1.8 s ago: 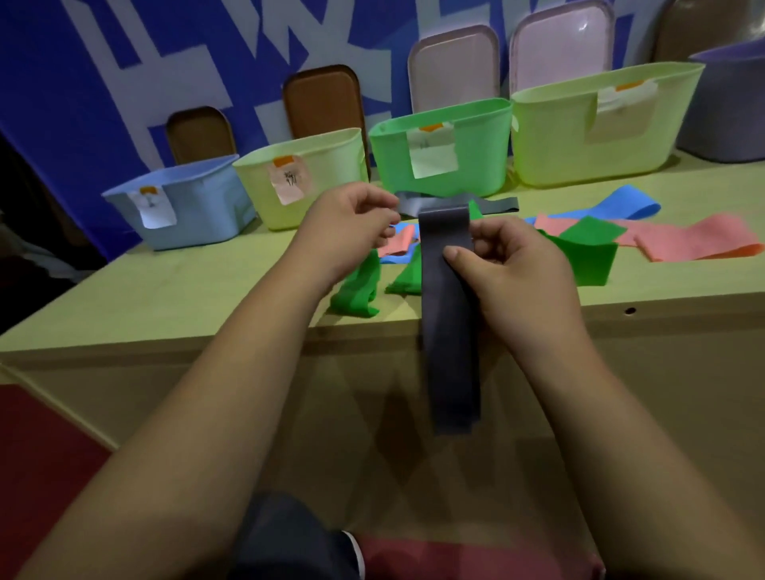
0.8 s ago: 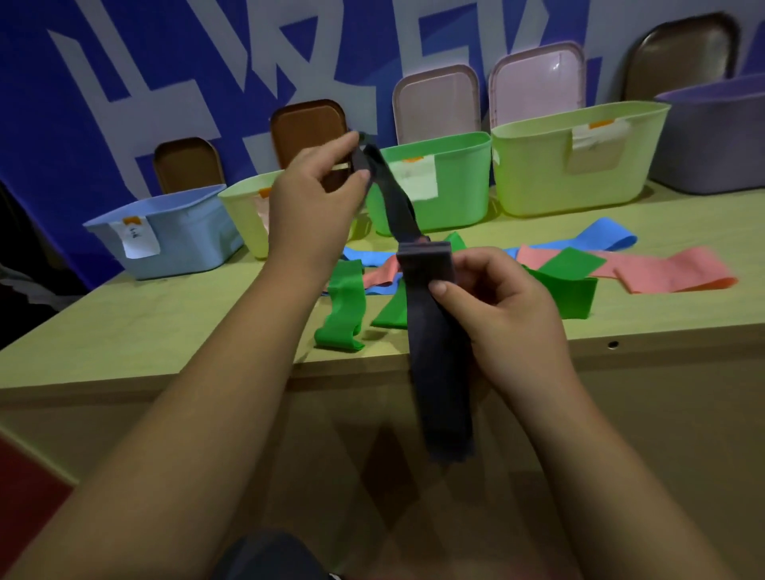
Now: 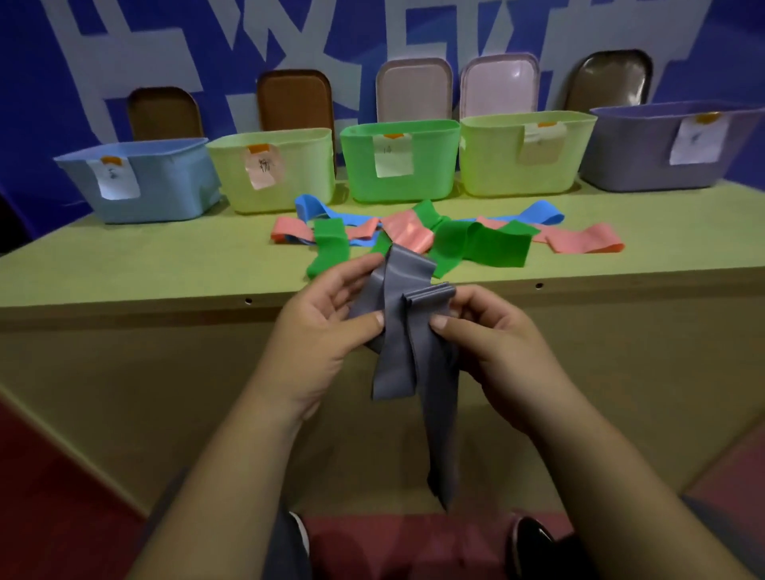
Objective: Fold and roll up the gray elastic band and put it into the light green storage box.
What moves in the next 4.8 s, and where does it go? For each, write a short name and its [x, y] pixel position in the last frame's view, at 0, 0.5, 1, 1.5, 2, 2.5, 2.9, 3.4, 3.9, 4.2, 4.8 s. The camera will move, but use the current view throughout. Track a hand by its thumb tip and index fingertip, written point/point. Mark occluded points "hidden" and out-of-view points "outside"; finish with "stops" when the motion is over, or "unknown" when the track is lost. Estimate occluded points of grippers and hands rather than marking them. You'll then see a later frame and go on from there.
stack of gray elastic bands: [438, 383] [470, 444] [465, 427] [458, 455] [452, 439] [462, 432] [463, 425] [463, 446] [469, 461] [456, 453] [452, 459]
single gray elastic band: [393, 321] [424, 413] [414, 437] [415, 437] [420, 456] [413, 429] [391, 436] [422, 458] [433, 476] [427, 461] [408, 453]
left hand: [386, 323]/[377, 264] [402, 398]/[408, 373] [412, 417]/[418, 405] [416, 425]/[423, 413] [412, 401]/[421, 406] [402, 376]/[398, 391] [412, 391]/[384, 419] [415, 424]/[415, 417] [424, 428]/[430, 435] [416, 420]/[419, 421] [417, 408]/[420, 408]
right hand: [432, 325]/[431, 315] [458, 399]/[457, 394] [461, 405]/[461, 403] [454, 428]/[441, 420] [449, 419]/[444, 413] [465, 403]/[460, 403] [470, 397]/[461, 390] [454, 412]/[452, 409] [456, 421]/[450, 419] [456, 421]/[448, 415] [449, 429]/[440, 420]

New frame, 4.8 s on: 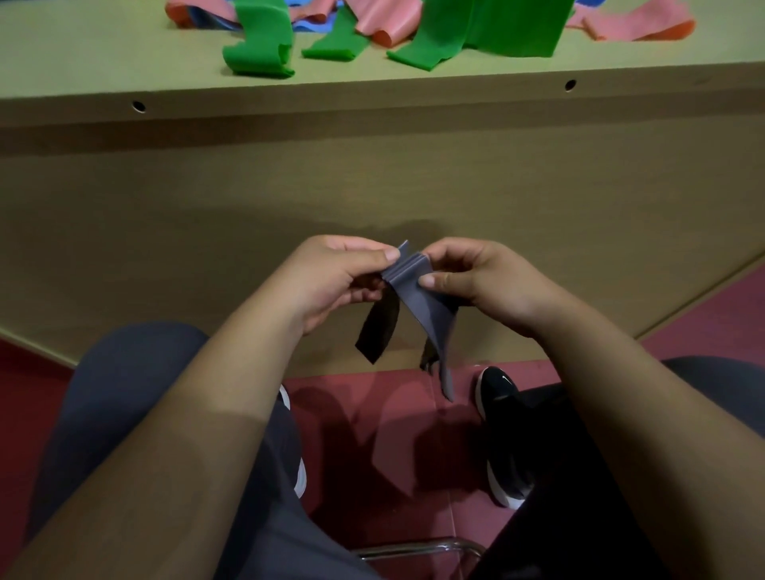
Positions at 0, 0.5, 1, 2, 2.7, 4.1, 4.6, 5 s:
stack of gray elastic bands: [433, 313] [426, 314] [425, 311] [423, 318] [395, 290] [415, 296] [415, 308] [406, 304]
single gray elastic band: [382, 311] [400, 323] [400, 330] hidden hidden hidden hidden hidden
left hand: [393, 259]/[397, 260] [393, 262]/[397, 263] [393, 260]/[395, 268] [404, 276]/[404, 268] [394, 258]/[399, 228] [402, 227]/[404, 230] [401, 237]/[405, 239] [398, 244]/[401, 239]
right hand: [430, 282]/[420, 273] [423, 285]/[414, 276] [420, 284]/[415, 276] [418, 284]/[417, 281] [417, 264]/[413, 254] [425, 252]/[419, 244] [426, 263]/[418, 249] [423, 231]/[413, 259]

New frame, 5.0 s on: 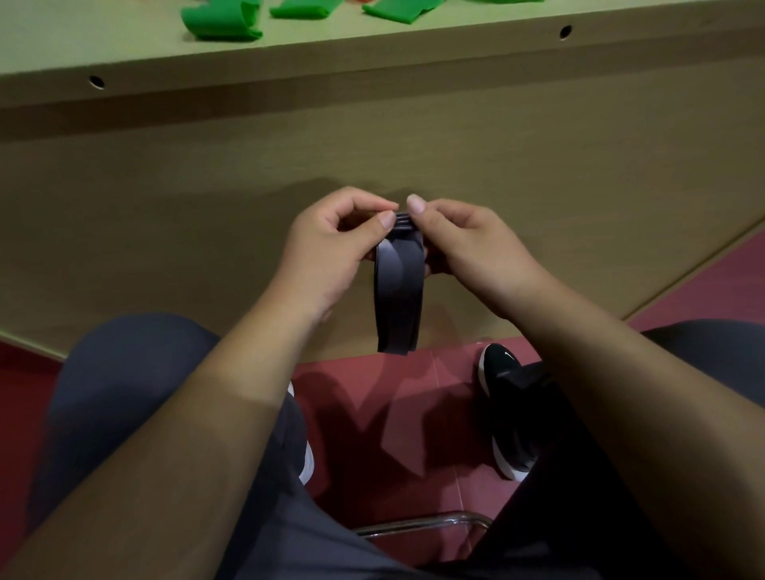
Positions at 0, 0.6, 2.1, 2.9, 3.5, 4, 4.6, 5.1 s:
stack of gray elastic bands: [399, 282] [411, 287] [422, 270] [394, 271] [381, 279] [399, 252] [403, 257] [395, 265]
left hand: [387, 219]/[391, 214] [396, 212]/[394, 224] [412, 242]/[412, 239] [381, 239]/[370, 248] [380, 237]/[374, 234] [385, 231]/[371, 220] [395, 225]/[389, 211] [390, 217]/[388, 197]
right hand: [413, 204]/[404, 235] [412, 224]/[404, 222] [430, 207]/[422, 203] [407, 219]/[401, 207] [405, 212]/[399, 202] [416, 203]/[411, 194] [416, 209]/[413, 192] [412, 207]/[407, 194]

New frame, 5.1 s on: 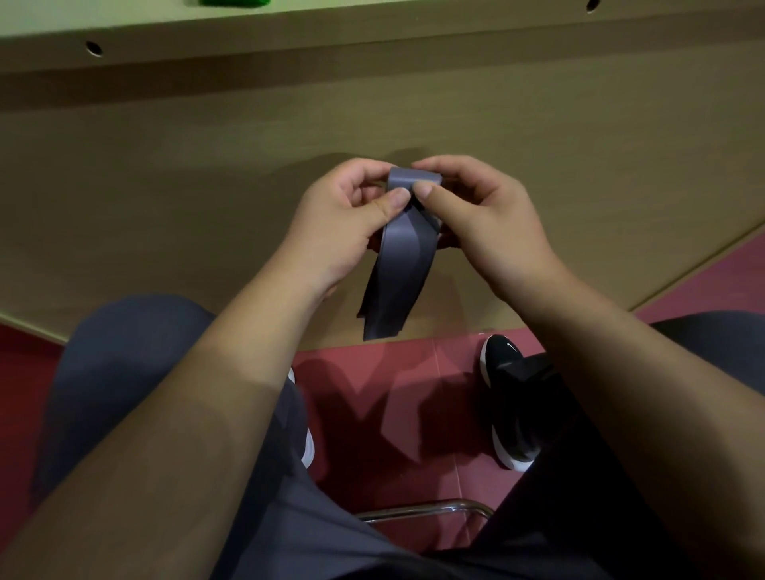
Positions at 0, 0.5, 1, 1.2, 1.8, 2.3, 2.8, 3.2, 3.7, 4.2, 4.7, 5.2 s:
stack of gray elastic bands: [404, 251] [417, 254] [408, 240] [405, 256] [411, 246] [410, 252] [399, 253] [399, 246] [417, 239] [407, 248] [423, 248] [432, 236]
left hand: [399, 201]/[397, 181] [401, 207]/[397, 180] [405, 200]/[397, 178] [400, 201]/[392, 184] [401, 222]/[395, 180] [399, 229]/[403, 206] [405, 217]/[400, 203] [401, 230]/[395, 186] [413, 202]/[404, 164] [401, 209]/[406, 189] [405, 202]/[402, 216] [410, 211]/[404, 193]
right hand: [423, 191]/[418, 177] [426, 197]/[420, 174] [422, 202]/[414, 171] [421, 200]/[413, 176] [423, 209]/[419, 175] [421, 224]/[424, 194] [420, 228]/[418, 196] [416, 193]/[410, 185] [448, 174]/[422, 182] [441, 182]/[411, 187] [434, 168]/[416, 181] [452, 154]/[434, 175]

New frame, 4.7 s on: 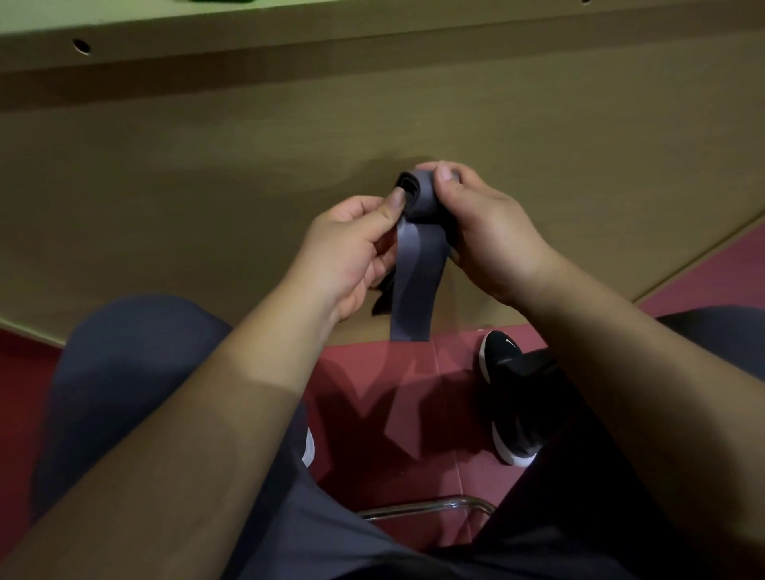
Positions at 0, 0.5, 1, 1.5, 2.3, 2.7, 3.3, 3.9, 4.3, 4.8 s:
stack of gray elastic bands: [421, 245] [429, 233] [414, 236] [423, 238] [402, 218] [402, 219] [407, 209] [412, 218] [417, 211] [424, 221]
left hand: [402, 199]/[399, 213] [406, 209]/[401, 190] [408, 217]/[405, 180] [424, 214]/[409, 175] [412, 237]/[415, 225] [390, 250]/[402, 235] [405, 229]/[410, 183] [420, 228]/[404, 169] [425, 214]/[416, 191] [420, 193]/[408, 202]
right hand: [430, 164]/[412, 178] [448, 150]/[431, 171] [440, 168]/[433, 176] [438, 185]/[433, 184] [436, 202]/[430, 186] [432, 212]/[426, 196] [437, 186]/[435, 174] [428, 193]/[436, 162] [430, 187]/[441, 156] [441, 189]/[442, 152]

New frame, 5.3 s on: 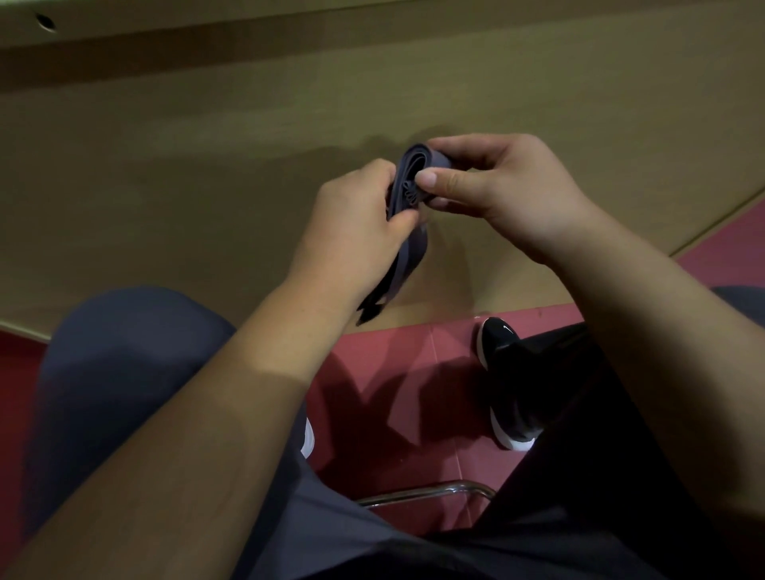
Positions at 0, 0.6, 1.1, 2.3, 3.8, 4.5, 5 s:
left hand: [414, 208]/[405, 189] [404, 188]/[400, 178] [411, 182]/[406, 166] [415, 195]/[386, 182] [411, 180]/[420, 179] [408, 175]/[409, 158] [398, 167]/[399, 159]
right hand: [426, 182]/[432, 151] [428, 195]/[428, 160] [428, 173]/[433, 148] [449, 161]/[459, 134] [445, 158]/[459, 138] [443, 183]/[461, 169] [426, 180]/[448, 159]

